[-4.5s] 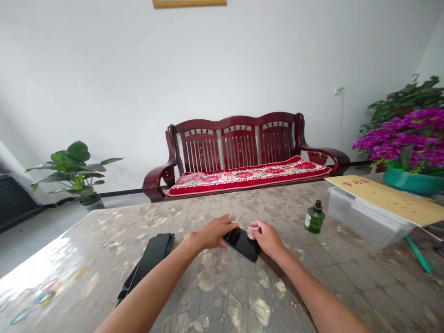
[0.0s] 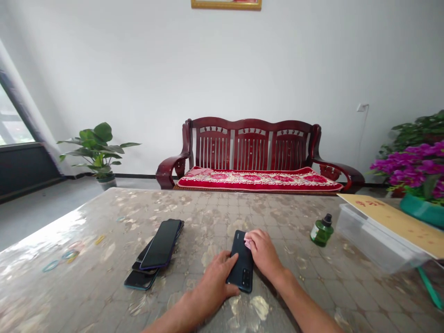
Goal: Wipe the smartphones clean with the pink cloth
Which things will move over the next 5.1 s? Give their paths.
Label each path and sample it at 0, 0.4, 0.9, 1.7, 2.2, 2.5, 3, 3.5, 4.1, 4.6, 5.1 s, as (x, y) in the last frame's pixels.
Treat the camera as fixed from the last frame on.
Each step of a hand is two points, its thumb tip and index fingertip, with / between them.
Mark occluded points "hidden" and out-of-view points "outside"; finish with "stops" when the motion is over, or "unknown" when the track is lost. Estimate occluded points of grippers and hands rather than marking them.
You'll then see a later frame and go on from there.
dark blue smartphone: (241, 262) (241, 262) (242, 259) (242, 257) (241, 260) (242, 259) stops
small pink cloth: (248, 241) (244, 245) (238, 242) (230, 228) (234, 241) (244, 232) (242, 232) (235, 232) (245, 251) (256, 245) (262, 239)
left hand: (236, 291)/(240, 257) (238, 291)/(241, 265) (244, 289)/(244, 285) (243, 285)/(241, 285) (243, 286)/(241, 287) (243, 286)/(242, 287) (239, 286)/(243, 283) (239, 284)/(243, 284) (239, 282)/(239, 287) (236, 262)/(245, 258) (228, 260)/(250, 243)
right hand: (251, 240)/(245, 241) (249, 248)/(239, 248) (241, 249)/(235, 247) (227, 236)/(227, 228) (237, 248)/(233, 248) (240, 240)/(240, 234) (236, 242)/(236, 236) (228, 241)/(229, 233) (251, 252)/(240, 254) (258, 247)/(251, 240) (268, 247)/(258, 236)

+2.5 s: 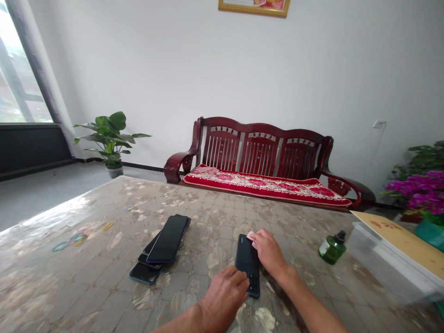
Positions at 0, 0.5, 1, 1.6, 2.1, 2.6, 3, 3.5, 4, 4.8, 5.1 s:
dark blue smartphone: (248, 265) (247, 263) (248, 264) (247, 262) (249, 259) (247, 261) (243, 252) (242, 256) (244, 256) (242, 256) (238, 258)
small pink cloth: (251, 237) (249, 237) (242, 236) (251, 257) (264, 252) (270, 247) (267, 245) (258, 252) (265, 246) (259, 243) (245, 249)
left hand: (247, 294)/(245, 294) (243, 293)/(247, 290) (243, 291)/(247, 291) (243, 288)/(243, 294) (241, 267)/(251, 264) (232, 263)/(256, 249) (236, 263)/(234, 240) (230, 274)/(235, 253) (235, 275)/(234, 256) stops
right hand: (246, 245)/(246, 239) (243, 247)/(242, 240) (235, 245)/(236, 236) (257, 259)/(246, 260) (266, 255)/(258, 247) (276, 257)/(265, 243) (265, 247)/(261, 246) (260, 250)/(258, 258) (265, 244)/(262, 250) (260, 240)/(258, 248) (247, 246)/(244, 254)

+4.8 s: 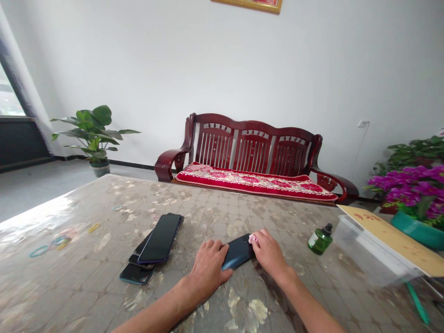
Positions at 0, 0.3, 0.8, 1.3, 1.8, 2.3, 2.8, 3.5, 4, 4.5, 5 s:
dark blue smartphone: (237, 253) (232, 255) (233, 255) (235, 254) (236, 253) (234, 253) (236, 253) (236, 257) (237, 258) (240, 255) (250, 254)
small pink cloth: (253, 239) (239, 245) (239, 236) (244, 234) (252, 244) (253, 248) (256, 247) (240, 248) (249, 247) (267, 240) (266, 240)
left hand: (230, 272)/(229, 252) (230, 272)/(230, 253) (231, 272)/(230, 254) (229, 272)/(229, 253) (229, 272)/(226, 249) (224, 270)/(217, 247) (223, 262)/(221, 246) (228, 255)/(225, 253) (228, 256)/(225, 253) (226, 254)/(223, 250) (248, 250)/(246, 248)
right hand: (254, 236)/(252, 244) (241, 243)/(238, 250) (242, 236)/(238, 241) (247, 233)/(243, 237) (254, 244)/(251, 248) (257, 248)/(253, 251) (258, 245)/(253, 248) (243, 246)/(238, 252) (251, 246)/(246, 250) (266, 238)/(263, 244) (265, 240)/(264, 248)

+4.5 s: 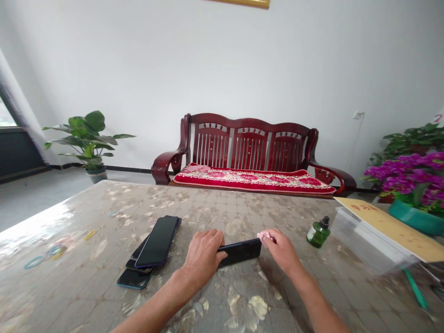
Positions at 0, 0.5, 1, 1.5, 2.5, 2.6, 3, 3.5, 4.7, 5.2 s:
dark blue smartphone: (238, 253) (248, 251) (247, 250) (239, 240) (227, 250) (228, 248) (232, 243) (233, 247) (239, 244) (235, 239)
small pink cloth: (264, 236) (263, 236) (261, 237) (259, 235) (246, 258) (243, 263) (238, 270) (247, 246) (262, 236) (266, 231)
left hand: (224, 253)/(221, 249) (246, 247)/(244, 245) (245, 243)/(243, 244) (236, 237)/(235, 239) (231, 260)/(232, 263) unknown
right hand: (263, 234)/(260, 240) (262, 236)/(262, 244) (260, 236)/(256, 244) (260, 236)/(252, 236) (245, 260)/(246, 267) (243, 262)/(242, 267) (236, 265)/(234, 267) (247, 246)/(244, 249) (260, 235)/(257, 242) (268, 232)/(261, 233)

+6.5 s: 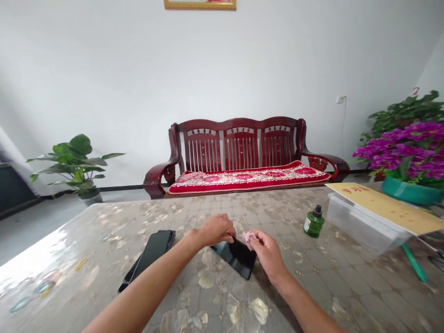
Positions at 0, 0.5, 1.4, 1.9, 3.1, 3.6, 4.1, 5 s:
dark blue smartphone: (234, 256) (240, 266) (226, 262) (227, 263) (226, 260) (225, 260) (226, 260) (225, 263)
small pink cloth: (248, 239) (250, 252) (229, 268) (225, 235) (220, 241) (220, 258) (220, 251) (219, 235)
left hand: (234, 242)/(232, 242) (240, 244)/(242, 246) (225, 303)/(231, 290) (227, 294)/(231, 291) (226, 288)/(226, 291) (226, 290)/(224, 294) (226, 290)/(224, 294) (216, 234)/(214, 237)
right hand: (248, 235)/(248, 243) (250, 251)/(247, 255) (231, 264)/(227, 272) (219, 238)/(222, 234) (222, 237)/(219, 243) (224, 251)/(220, 260) (220, 248)/(217, 254) (230, 230)/(223, 227)

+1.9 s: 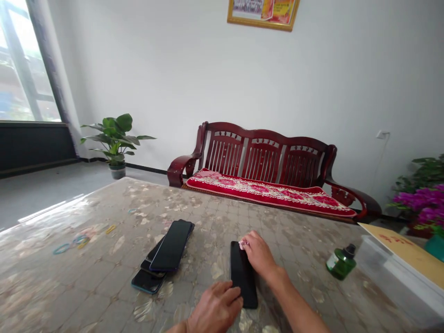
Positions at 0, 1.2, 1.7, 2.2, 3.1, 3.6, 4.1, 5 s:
small pink cloth: (243, 244) (236, 248) (235, 266) (238, 259) (242, 242) (248, 256) (244, 247) (246, 249)
left hand: (238, 307)/(242, 305) (238, 300)/(237, 303) (237, 302)/(235, 306) (237, 302)/(235, 306) (240, 241)/(235, 242) (251, 262)/(243, 257) (252, 246)/(245, 243) (251, 249)/(243, 239)
right hand: (237, 245)/(239, 242) (240, 245)/(235, 250) (240, 261)/(235, 268) (239, 256)/(234, 261) (255, 241)/(245, 235) (252, 239)/(251, 231) (246, 245)/(244, 238) (252, 248)/(248, 236)

